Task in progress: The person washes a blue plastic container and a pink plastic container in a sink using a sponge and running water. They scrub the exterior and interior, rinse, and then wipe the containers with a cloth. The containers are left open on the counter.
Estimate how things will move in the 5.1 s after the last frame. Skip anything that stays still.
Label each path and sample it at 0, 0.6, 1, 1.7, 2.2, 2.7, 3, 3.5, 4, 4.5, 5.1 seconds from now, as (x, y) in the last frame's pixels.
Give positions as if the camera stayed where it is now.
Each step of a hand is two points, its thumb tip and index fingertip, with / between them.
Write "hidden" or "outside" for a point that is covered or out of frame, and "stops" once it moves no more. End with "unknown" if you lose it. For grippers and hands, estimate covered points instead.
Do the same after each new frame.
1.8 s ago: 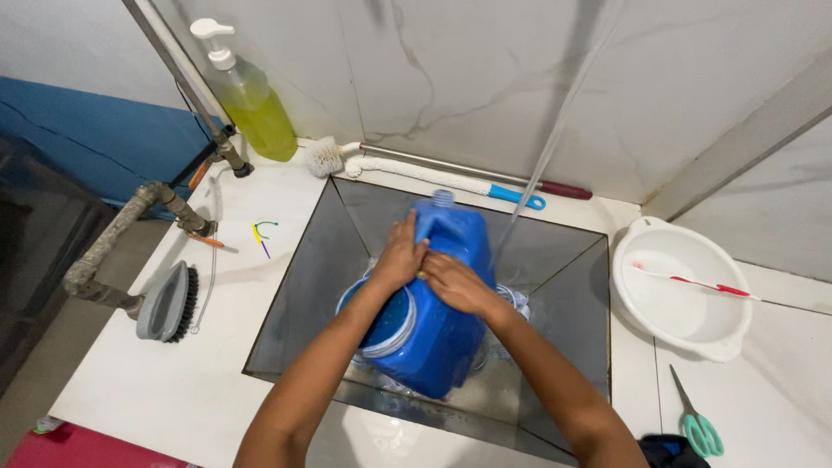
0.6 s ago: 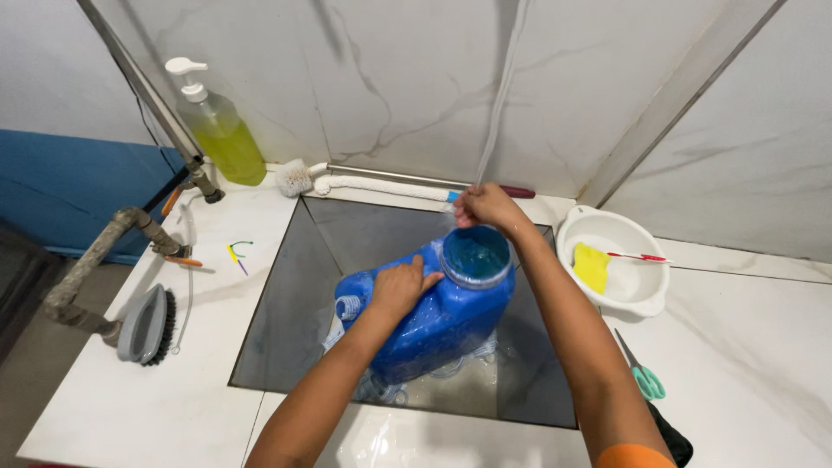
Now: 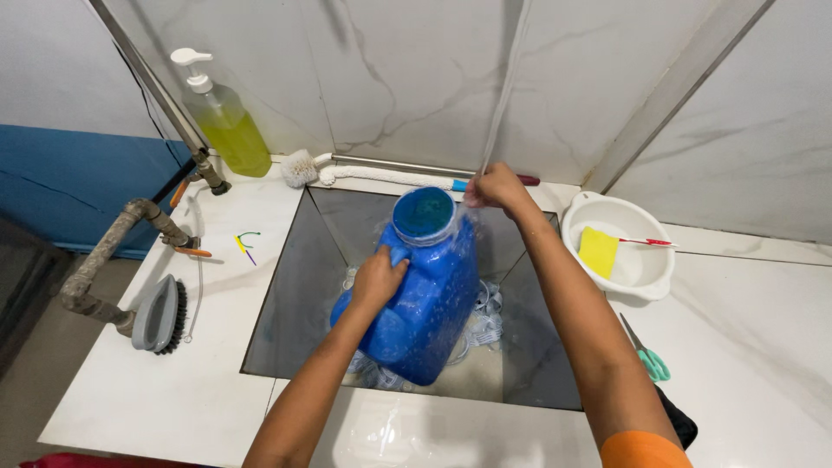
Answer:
blue plastic jerrycan: (419, 292) (435, 279) (428, 275) (415, 265) (392, 291) (418, 292) (422, 288) (423, 300) (440, 310) (428, 315) (399, 311)
round blue lid: (424, 214) (486, 231) (480, 229) (459, 215) (389, 224) (468, 229) (471, 234) (481, 287) (503, 286) (480, 303) (474, 224)
left hand: (408, 258)/(390, 254) (455, 227)/(444, 202) (454, 223)/(458, 205) (420, 208)/(421, 193) (370, 261)/(356, 260) (437, 222)/(430, 220) (451, 258)/(440, 249) (428, 271)/(425, 259) (451, 281)/(448, 273) (433, 278)/(430, 269) (385, 274)/(395, 269)
right hand: (472, 182)/(463, 186) (446, 180)/(432, 192) (436, 176)/(421, 188) (429, 179)/(422, 187) (453, 190)/(447, 200) (431, 176)/(418, 182) (439, 195)/(476, 177) (452, 284)/(451, 261) (468, 260)/(481, 248) (480, 336)/(453, 283) (490, 198)/(467, 201)

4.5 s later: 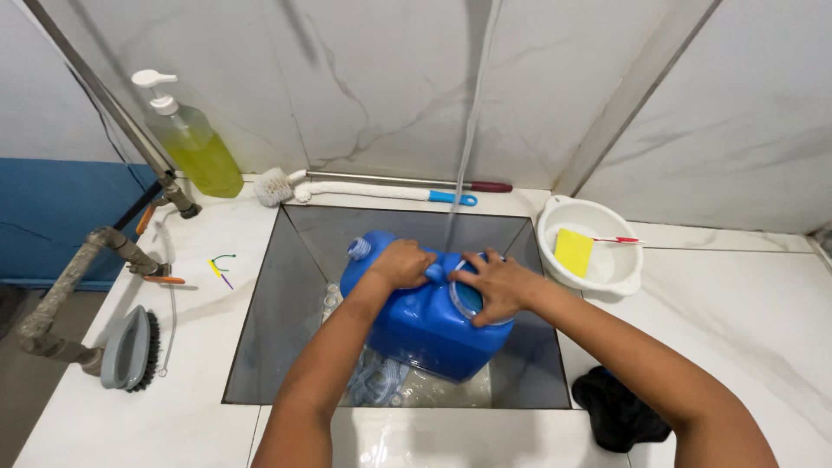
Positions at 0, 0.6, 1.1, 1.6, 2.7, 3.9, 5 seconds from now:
blue plastic jerrycan: (429, 309) (400, 308) (421, 333) (416, 322) (436, 298) (429, 272) (429, 291)
round blue lid: (478, 294) (474, 223) (421, 220) (426, 192) (670, 340) stops
red and white toothbrush: (614, 239) (614, 239) (614, 239) (614, 239) (614, 239) (624, 239) (447, 262)
left hand: (430, 274)/(427, 266) (384, 274)/(393, 269) (439, 331)/(426, 308) (437, 288)/(423, 270) (439, 260)/(421, 254) (437, 244)/(423, 232) (425, 260)/(422, 255)
right hand: (480, 325)/(451, 277) (482, 194)/(458, 199) (437, 190)/(433, 191) (438, 203)/(434, 201) (688, 297)/(699, 307) (587, 210)/(586, 209) (465, 283)/(458, 257)

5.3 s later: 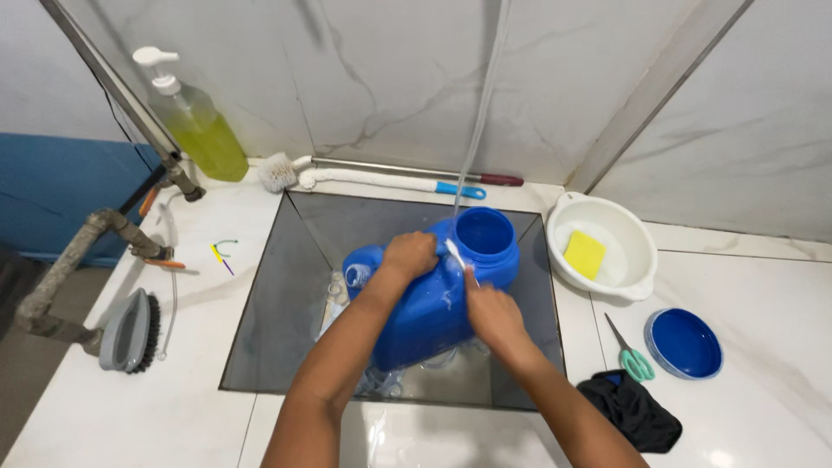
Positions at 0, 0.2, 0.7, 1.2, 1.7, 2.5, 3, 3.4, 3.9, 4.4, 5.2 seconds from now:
blue plastic jerrycan: (429, 292) (444, 294) (451, 285) (434, 283) (400, 292) (404, 284) (342, 289) (296, 301) (223, 282) (172, 249) (275, 249)
red and white toothbrush: (462, 263) (467, 255) (535, 261) (595, 266) stops
left hand: (437, 258)/(433, 251) (446, 260)/(443, 253) (448, 251)/(440, 244) (445, 238)/(434, 233) (385, 266)/(373, 253) (420, 233)/(407, 235) (239, 293)/(256, 305) (143, 333)/(193, 338) (32, 327)/(94, 327) outside/(36, 306) (98, 265)/(136, 267)
right hand: (478, 293)/(472, 261) (486, 293)/(480, 258) (625, 259)/(625, 255) (453, 190)/(446, 200) (448, 185)/(444, 193) (421, 256)/(425, 210) (374, 216)/(375, 169) (348, 166)/(388, 159) (327, 174)/(355, 170) (300, 160)/(323, 157) (382, 159)/(404, 162)

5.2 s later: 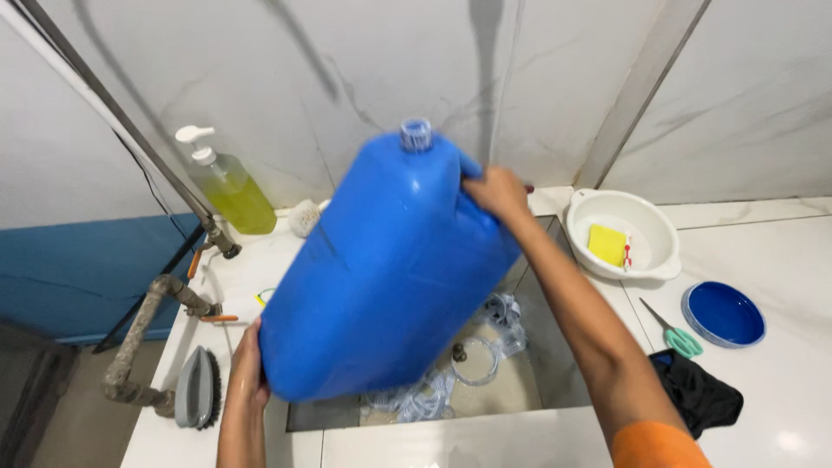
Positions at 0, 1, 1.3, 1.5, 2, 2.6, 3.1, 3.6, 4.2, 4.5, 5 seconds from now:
blue plastic jerrycan: (383, 270) (497, 205) (445, 284) (469, 304) (485, 287) (467, 288) (413, 266) (418, 272) (406, 267) (428, 273) (451, 290)
left hand: (247, 306)/(266, 307) (572, 100)/(536, 78) (354, 201)/(350, 207) (465, 268)/(454, 259) (485, 251)/(480, 236) (447, 271)/(436, 262) (374, 269)/(361, 263) (400, 249)/(393, 249) (396, 241)/(377, 255) (421, 251)/(406, 270) (432, 273)/(422, 270)
right hand: (462, 180)/(476, 179) (517, 239)/(508, 219) (529, 242)/(538, 212) (480, 263)/(486, 225) (488, 203)/(477, 210) (498, 186)/(494, 193) (488, 220)/(478, 210) (480, 225)/(469, 231) (494, 205)/(490, 206) (483, 220)/(478, 224) (485, 191)/(480, 196)

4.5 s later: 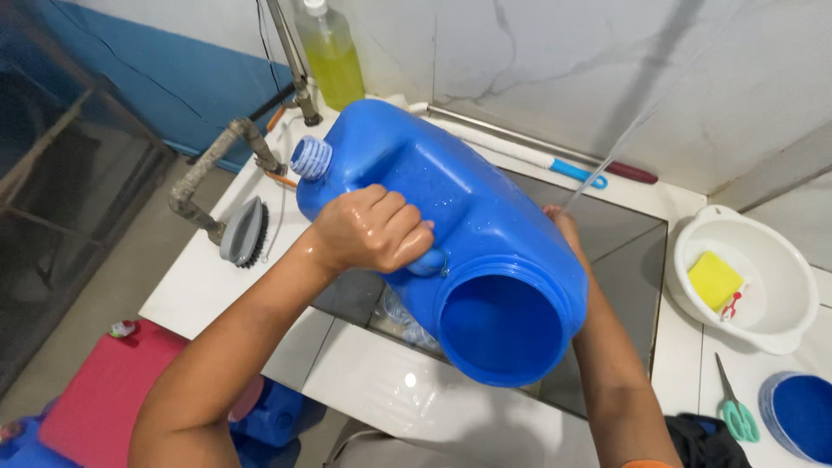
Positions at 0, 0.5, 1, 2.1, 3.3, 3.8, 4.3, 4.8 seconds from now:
blue plastic jerrycan: (442, 241) (467, 265) (484, 276) (478, 266) (446, 280) (383, 244) (355, 226) (345, 215)
left hand: (424, 222)/(396, 238) (455, 238)/(446, 230) (506, 260)/(491, 248) (479, 235)/(466, 219) (357, 233)/(367, 249) (262, 220)/(290, 232) (210, 205)/(245, 214) (206, 207)/(239, 213)
right hand: (541, 204)/(533, 206) (558, 173)/(549, 177) (496, 180)/(490, 201) (528, 201)/(524, 202) (455, 220)/(484, 186) (488, 136)/(512, 120) (492, 143)/(515, 138) (483, 138)/(506, 142)

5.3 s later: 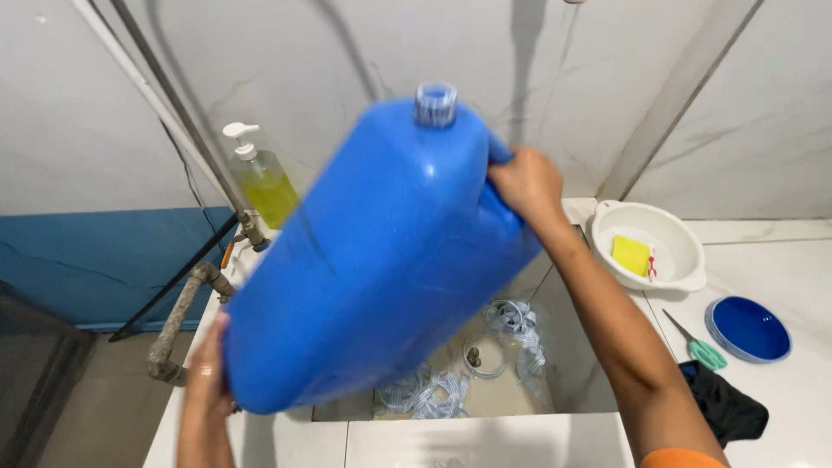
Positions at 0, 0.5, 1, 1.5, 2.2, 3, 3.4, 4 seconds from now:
blue plastic jerrycan: (380, 257) (450, 252) (540, 235) (565, 243) (558, 240) (562, 238) (546, 242) (588, 195)
orange valve handle: (260, 301) (264, 295) (268, 289) (256, 288) (245, 293) (248, 296) (253, 303) (253, 303)
left hand: (230, 314)/(257, 317) (293, 263)/(312, 258) (277, 258)/(280, 265) (241, 265)/(246, 257) (257, 276)/(225, 261) (263, 283)/(238, 269) (297, 303)/(273, 282) (324, 235)/(346, 239)
right hand: (491, 168)/(507, 170) (527, 204)/(530, 210) (498, 271)/(487, 275) (501, 284)/(492, 285) (505, 283)/(498, 280) (511, 282)/(508, 275) (503, 281)/(502, 272) (493, 272)/(494, 258)

